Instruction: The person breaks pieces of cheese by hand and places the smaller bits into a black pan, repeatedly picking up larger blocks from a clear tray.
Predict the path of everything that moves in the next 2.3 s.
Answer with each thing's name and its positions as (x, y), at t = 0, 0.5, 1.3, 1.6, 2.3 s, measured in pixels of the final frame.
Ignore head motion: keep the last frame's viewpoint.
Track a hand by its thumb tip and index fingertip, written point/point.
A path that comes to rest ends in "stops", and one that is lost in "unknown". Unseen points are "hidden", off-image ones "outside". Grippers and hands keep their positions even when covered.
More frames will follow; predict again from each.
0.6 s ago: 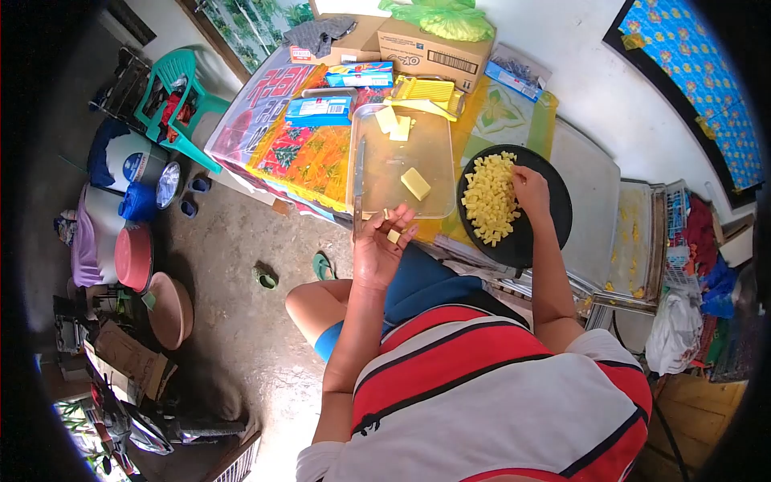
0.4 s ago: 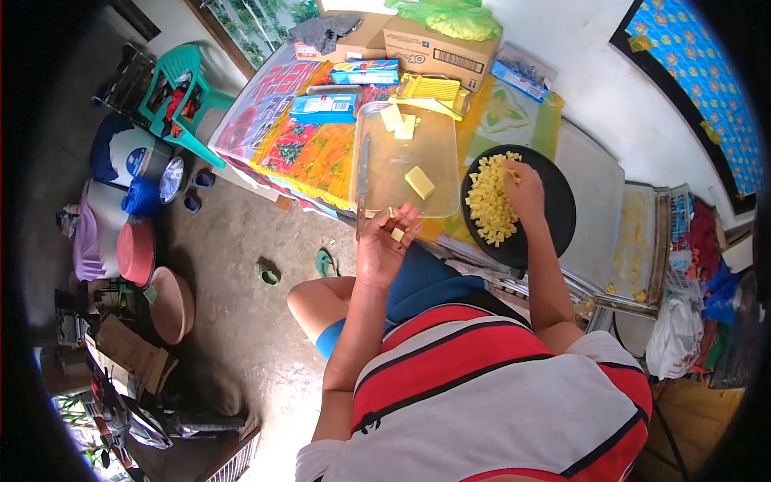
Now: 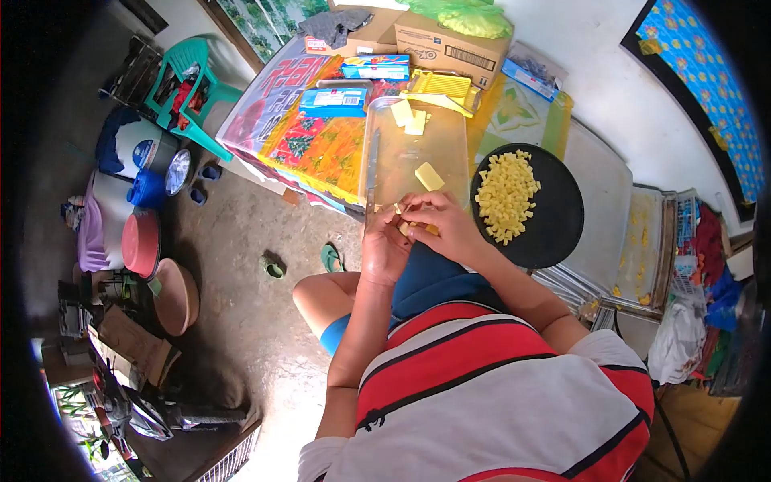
small yellow cheese bit: hidden hidden (466, 180) (530, 178) hidden
right hand: (414, 231)/(409, 218) (410, 235)/(413, 227) (471, 184)/(467, 175) (525, 175)/(526, 169) (416, 233)/(416, 224)

